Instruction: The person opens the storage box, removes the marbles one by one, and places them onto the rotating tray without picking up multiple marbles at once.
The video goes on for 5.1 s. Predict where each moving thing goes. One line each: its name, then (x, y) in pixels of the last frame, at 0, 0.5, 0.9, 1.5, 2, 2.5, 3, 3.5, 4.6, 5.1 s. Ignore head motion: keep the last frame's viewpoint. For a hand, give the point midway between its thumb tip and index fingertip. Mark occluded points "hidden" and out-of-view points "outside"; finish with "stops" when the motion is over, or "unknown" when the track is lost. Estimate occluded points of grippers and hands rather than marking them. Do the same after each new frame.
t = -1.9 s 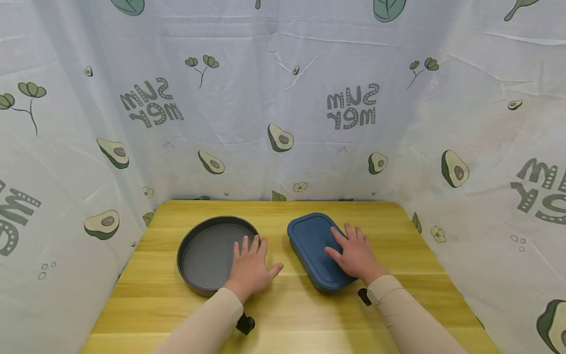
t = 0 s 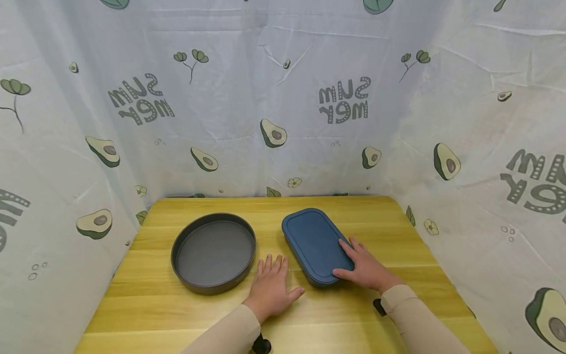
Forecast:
right hand: (347, 257) (343, 257) (337, 256) (331, 260) (325, 266) stops

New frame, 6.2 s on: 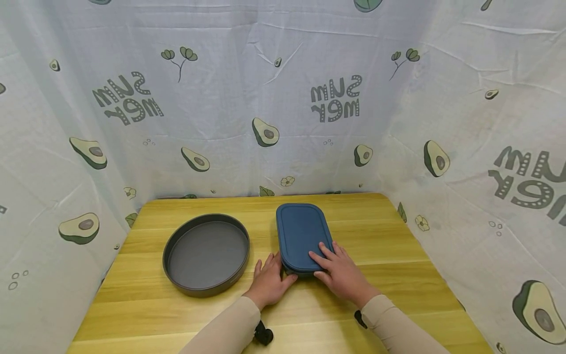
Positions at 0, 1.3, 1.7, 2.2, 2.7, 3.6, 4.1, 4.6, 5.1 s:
blue box lid: hidden (313, 228) (314, 228) (317, 227) (326, 230) (329, 229) (331, 230) (333, 229) (338, 230)

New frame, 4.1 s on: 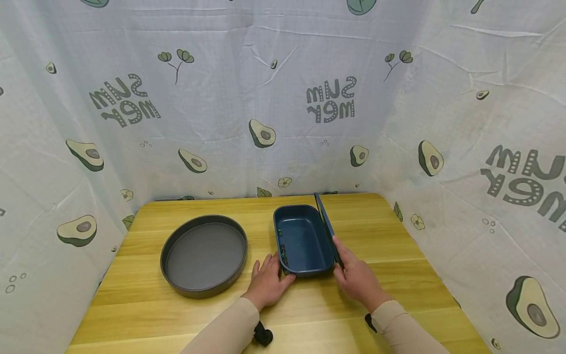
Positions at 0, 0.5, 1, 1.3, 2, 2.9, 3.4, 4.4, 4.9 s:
blue box lid: (328, 229) (330, 228) (335, 229) (338, 228) (344, 228) (347, 231) (347, 233) (349, 238) (348, 241)
right hand: (346, 253) (345, 251) (354, 246) (360, 243) (375, 241) (383, 245) (385, 248) (388, 256) (389, 259)

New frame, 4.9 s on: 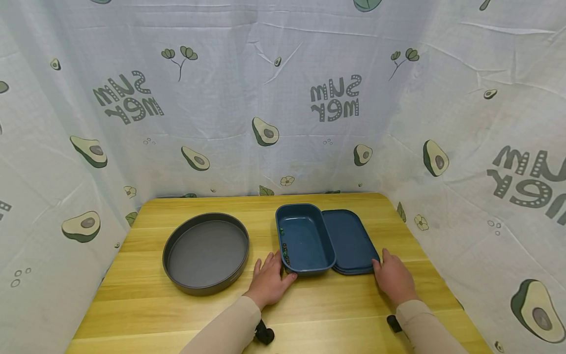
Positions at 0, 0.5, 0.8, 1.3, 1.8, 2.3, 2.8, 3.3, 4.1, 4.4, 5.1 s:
right hand: (392, 259) (391, 260) (391, 257) (380, 246) (372, 241) (364, 238) (351, 235) (329, 237) (303, 219) (299, 225) (294, 234)

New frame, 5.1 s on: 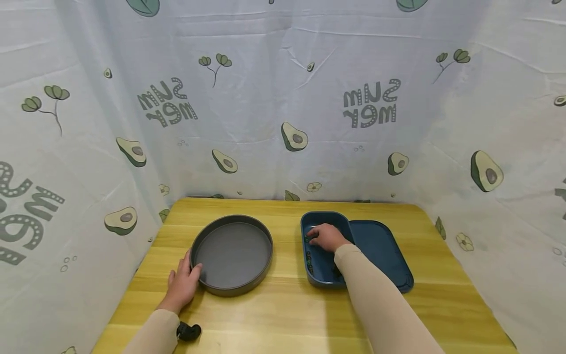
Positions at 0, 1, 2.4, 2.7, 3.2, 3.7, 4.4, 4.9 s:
green glass marble: (307, 239) (307, 239) (306, 240) (306, 238) (305, 234) (297, 223) (270, 227) (254, 235)
right hand: (319, 242) (317, 244) (316, 244) (316, 244) (316, 239) (309, 226) (283, 230) (266, 239)

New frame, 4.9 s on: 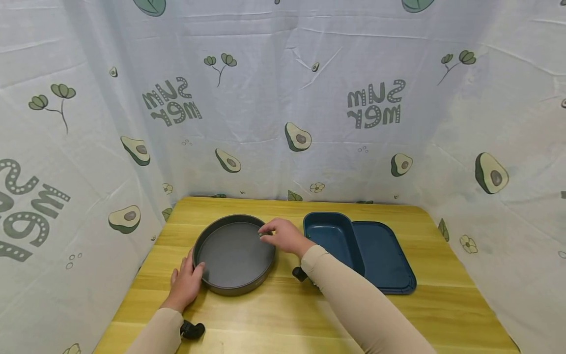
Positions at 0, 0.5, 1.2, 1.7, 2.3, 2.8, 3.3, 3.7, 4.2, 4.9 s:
green glass marble: (261, 235) (257, 238) (240, 269) stops
right hand: (269, 239) (266, 241) (273, 229) (314, 211) (323, 229) (321, 238) stops

